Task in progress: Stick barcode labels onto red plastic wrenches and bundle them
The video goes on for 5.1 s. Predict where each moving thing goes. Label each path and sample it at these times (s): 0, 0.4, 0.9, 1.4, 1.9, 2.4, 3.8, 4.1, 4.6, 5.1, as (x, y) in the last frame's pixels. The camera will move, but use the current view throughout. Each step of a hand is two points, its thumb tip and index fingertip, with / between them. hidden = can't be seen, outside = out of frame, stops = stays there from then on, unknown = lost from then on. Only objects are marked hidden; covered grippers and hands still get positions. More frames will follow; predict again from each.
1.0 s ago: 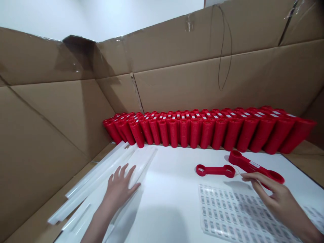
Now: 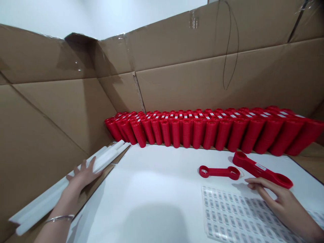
pile of white backing strips: (73, 184) (77, 185) (67, 185) (66, 190) (71, 184) (143, 147) stops
barcode label sheet: (247, 217) (247, 217) (247, 217) (247, 217) (247, 217) (247, 217) (246, 220) (232, 224) (216, 214) (182, 207)
barcode label sheet: (317, 219) (317, 219) (317, 219) (317, 219) (317, 219) (317, 219) (317, 219) (317, 219) (309, 237) (267, 233)
left hand: (102, 167)/(93, 157) (113, 161)/(105, 152) (97, 158)/(88, 156) (112, 159)/(111, 148) (113, 153)/(108, 146) (171, 151)/(170, 144) (215, 193)/(221, 184) (218, 199)/(220, 192) (206, 187)/(203, 188) (165, 180)/(164, 172)
right hand: (252, 187)/(247, 182) (251, 188)/(246, 183) (252, 188)/(246, 183) (252, 189)/(246, 184) (251, 187)/(245, 183) (251, 183)/(242, 179) (240, 197)/(236, 188) (231, 200)/(231, 193) (285, 191)/(271, 180) outside/(298, 213)

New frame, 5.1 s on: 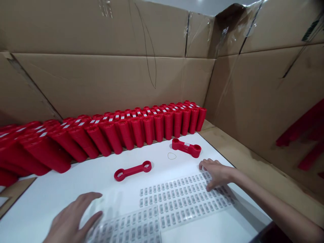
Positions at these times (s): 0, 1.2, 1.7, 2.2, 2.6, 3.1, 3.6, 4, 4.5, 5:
barcode label sheet: (124, 228) (135, 225) (128, 226) (119, 228) (111, 230) (108, 228) (107, 224) (106, 227) (113, 223) (116, 226)
barcode label sheet: (187, 199) (204, 216) (268, 173) (265, 178) (245, 166) stops
left hand: (98, 209)/(98, 199) (129, 223)/(134, 209) unknown
right hand: (209, 189)/(201, 172) (229, 202)/(231, 208) (307, 177)/(297, 176) (291, 178)/(281, 170) (165, 186)/(163, 177) (154, 190)/(151, 185) (154, 191)/(153, 193) (155, 190)/(157, 195) (159, 185)/(157, 185) (158, 185)/(159, 189)

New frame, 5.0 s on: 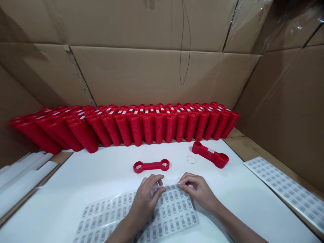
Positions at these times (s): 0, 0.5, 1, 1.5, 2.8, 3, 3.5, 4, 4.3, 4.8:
barcode label sheet: (136, 216) (137, 217) (134, 219) (131, 222) (128, 221) (128, 221) (131, 216) (134, 216) (143, 219) (143, 217)
stack of red plastic wrenches: (151, 166) (151, 166) (151, 166) (151, 166) (181, 177) (188, 166) (181, 171) (181, 172) (180, 170) (177, 179)
left hand: (163, 187)/(164, 179) (165, 188)/(165, 177) (166, 190)/(168, 179) (166, 188)/(169, 179) (168, 173)/(171, 172) (169, 165)/(171, 154) (176, 191)/(178, 189) (178, 189)/(178, 194) (178, 181)/(174, 187) (178, 179)/(174, 185)
right hand: (178, 186)/(178, 190) (178, 186)/(183, 192) (176, 191)/(175, 195) (175, 188)/(171, 184) (195, 184)/(183, 180) (199, 179)/(193, 177) (192, 185)/(187, 184) (194, 186)/(189, 186) (196, 186)/(191, 186) (192, 190)/(188, 192)

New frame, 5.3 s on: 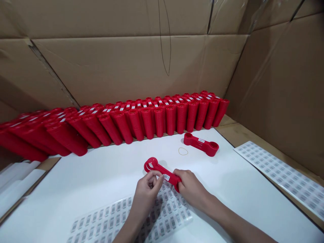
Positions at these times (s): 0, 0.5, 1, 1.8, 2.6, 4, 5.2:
stack of red plastic wrenches: (165, 174) (164, 176) (164, 173) (171, 177) (171, 176) (169, 181) (167, 184)
small barcode sticker: (166, 177) (165, 177) (166, 177) (175, 194) (173, 194) (170, 199) (168, 201)
left hand: (165, 175)/(163, 180) (158, 173)/(151, 168) (146, 173)/(146, 169) (167, 190)/(172, 183) (166, 186)/(171, 184) (166, 174)/(163, 182) (148, 171)/(146, 166)
right hand: (182, 184)/(177, 186) (181, 187)/(175, 189) (183, 183)/(176, 183) (189, 181)/(180, 181) (187, 181)/(179, 181) (184, 184)/(176, 185) (182, 187)/(175, 189)

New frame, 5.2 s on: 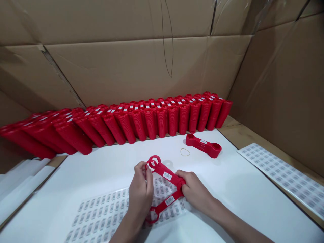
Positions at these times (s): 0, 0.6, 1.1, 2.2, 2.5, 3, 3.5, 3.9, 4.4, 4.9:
barcode label sheet: (126, 213) (126, 213) (126, 216) (124, 215) (124, 215) (124, 215) (124, 215) (124, 215) (124, 221) (125, 221)
stack of red plastic wrenches: (168, 184) (171, 182) (170, 185) (169, 188) (170, 187) (169, 189) (169, 189) (168, 189) (168, 194) (168, 194)
small barcode sticker: (170, 200) (174, 196) (173, 201) (172, 202) (172, 203) (170, 206) (170, 208) (170, 206) (170, 211) (169, 209)
small barcode sticker: (167, 176) (171, 188) (170, 195) (169, 197) (169, 198) (167, 200) (167, 202) (167, 201) (167, 206) (166, 204)
small barcode sticker: hidden hidden hidden (166, 179) (167, 178) (167, 179) (165, 178) (165, 190) (165, 201) (164, 199)
left hand: (150, 170)/(148, 165) (159, 180)/(164, 170) (161, 188)/(167, 182) (167, 177)/(162, 183) (167, 176)/(163, 181) (167, 177)/(163, 183) (153, 171)/(154, 164) (159, 178)/(157, 186) (159, 195)/(164, 194) (160, 191)/(161, 195)
right hand: (184, 187)/(176, 189) (188, 184)/(178, 181) (186, 185)/(179, 185) (187, 187)/(180, 187) (187, 188)/(178, 188) (184, 190)/(175, 190) (183, 190)/(174, 190) (184, 190)/(175, 188) (183, 193)/(175, 193) (184, 193)/(175, 193)

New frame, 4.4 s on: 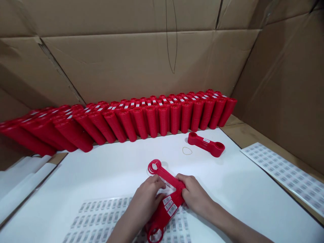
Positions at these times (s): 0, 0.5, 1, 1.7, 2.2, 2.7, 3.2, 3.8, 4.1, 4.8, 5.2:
barcode label sheet: (126, 220) (126, 220) (128, 214) (128, 214) (128, 214) (128, 214) (128, 214) (128, 214) (129, 215) (129, 219) (129, 218)
small barcode sticker: (172, 210) (171, 208) (171, 209) (170, 212) (168, 216) (172, 210) (173, 208) (172, 213) (172, 212) (173, 211) (172, 209)
left hand: (161, 194)/(166, 193) (162, 190)/(163, 193) (167, 177)/(162, 184) (168, 176)/(164, 182) (162, 172)/(157, 164) (148, 173)/(152, 168) (170, 187)/(164, 192) (159, 190)/(167, 187) unknown

